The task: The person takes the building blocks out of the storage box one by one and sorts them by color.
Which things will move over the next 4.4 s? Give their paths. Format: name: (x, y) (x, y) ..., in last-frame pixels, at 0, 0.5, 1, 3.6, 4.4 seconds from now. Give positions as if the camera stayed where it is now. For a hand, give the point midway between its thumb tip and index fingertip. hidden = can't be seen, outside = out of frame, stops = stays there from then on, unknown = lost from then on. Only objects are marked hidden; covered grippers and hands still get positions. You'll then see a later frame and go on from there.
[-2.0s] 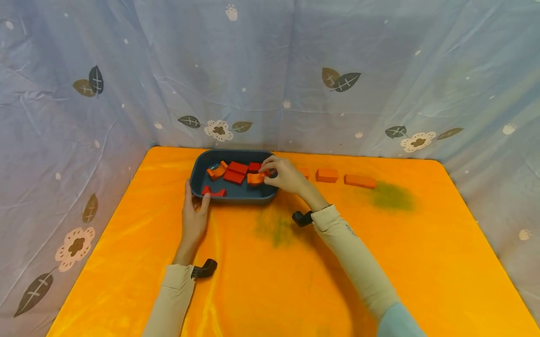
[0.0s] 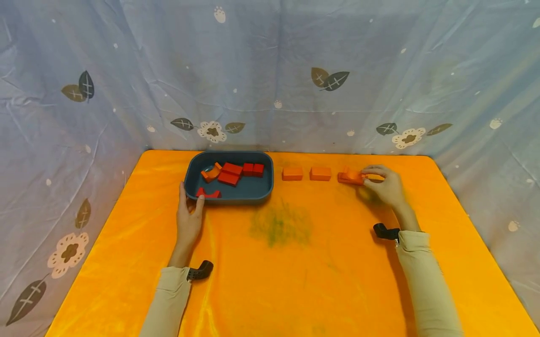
orange arch block: (356, 177) (380, 182) stops
right hand: (365, 176) (389, 178) (398, 183) unknown

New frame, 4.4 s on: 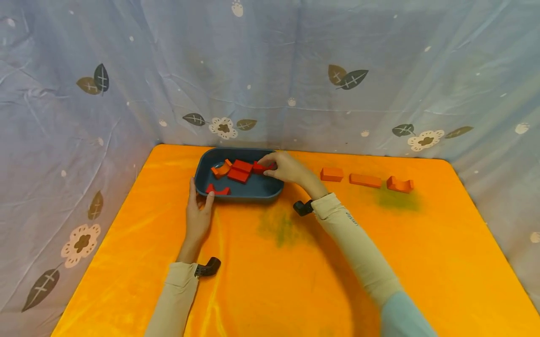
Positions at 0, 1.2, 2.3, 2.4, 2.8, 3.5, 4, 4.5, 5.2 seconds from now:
orange arch block: (222, 169) (222, 169) (219, 170) (222, 169) (229, 167) (244, 164) (261, 157) (279, 159) (314, 161)
right hand: (262, 169) (228, 166) (223, 164) (223, 163) (228, 161) (248, 158) (265, 153) (284, 154) (322, 157)

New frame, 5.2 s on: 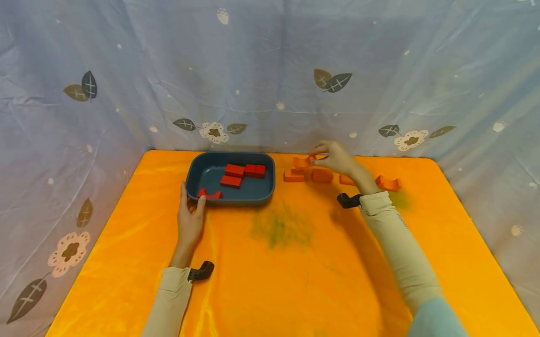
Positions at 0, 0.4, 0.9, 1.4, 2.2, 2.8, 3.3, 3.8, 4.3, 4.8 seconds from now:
orange arch block: (303, 163) (324, 164) (347, 168) (376, 170) (420, 181) (420, 188) stops
right hand: (311, 159) (333, 160) (358, 165) (388, 167) (431, 179) (431, 187) (432, 188) (419, 178) (378, 176) (331, 178)

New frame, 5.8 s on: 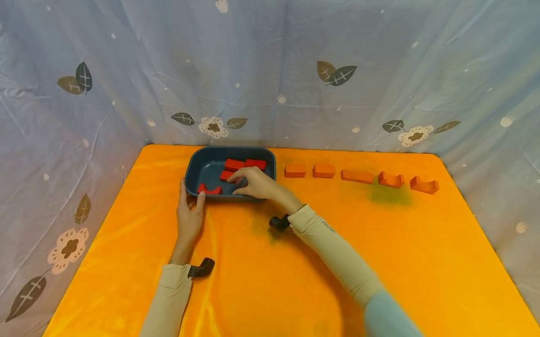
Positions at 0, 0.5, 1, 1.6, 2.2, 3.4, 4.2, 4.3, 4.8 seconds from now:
red arch block: (209, 190) (210, 190) (212, 189) (223, 186) (244, 187) (292, 182) (297, 192) stops
right hand: (231, 188) (215, 192) (217, 192) (228, 186) (245, 182) (300, 183) (307, 188) stops

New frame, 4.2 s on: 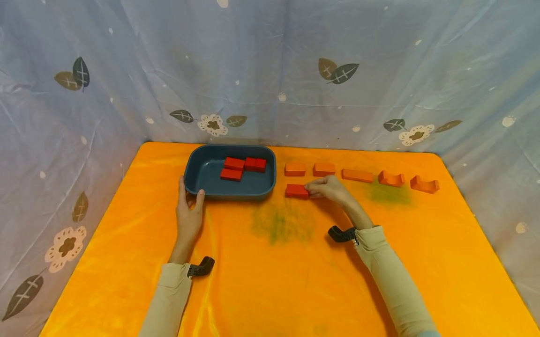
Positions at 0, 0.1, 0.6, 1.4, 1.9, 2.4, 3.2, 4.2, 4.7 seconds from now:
red cube block: (261, 165) (261, 165) (261, 165) (261, 165) (261, 165) (259, 166) (256, 167) (317, 187) (320, 192)
right hand: (307, 187) (308, 186) (306, 184) (280, 169) (255, 165) (260, 169) (257, 163) (320, 181) (325, 185)

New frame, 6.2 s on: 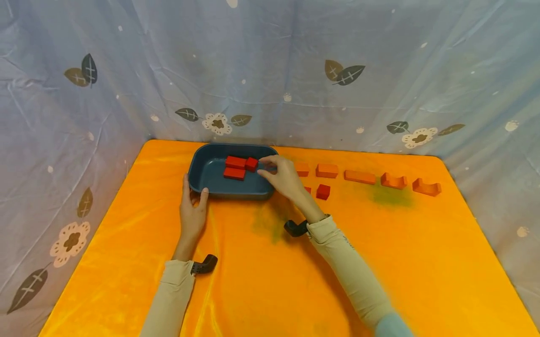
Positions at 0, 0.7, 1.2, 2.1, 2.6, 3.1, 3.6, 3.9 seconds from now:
red cube block: (251, 164) (250, 163) (250, 164) (263, 164) (295, 168) (336, 179) (346, 191) (346, 190)
right hand: (261, 166) (253, 162) (253, 159) (263, 159) (299, 160) (340, 173) (351, 184) (350, 185)

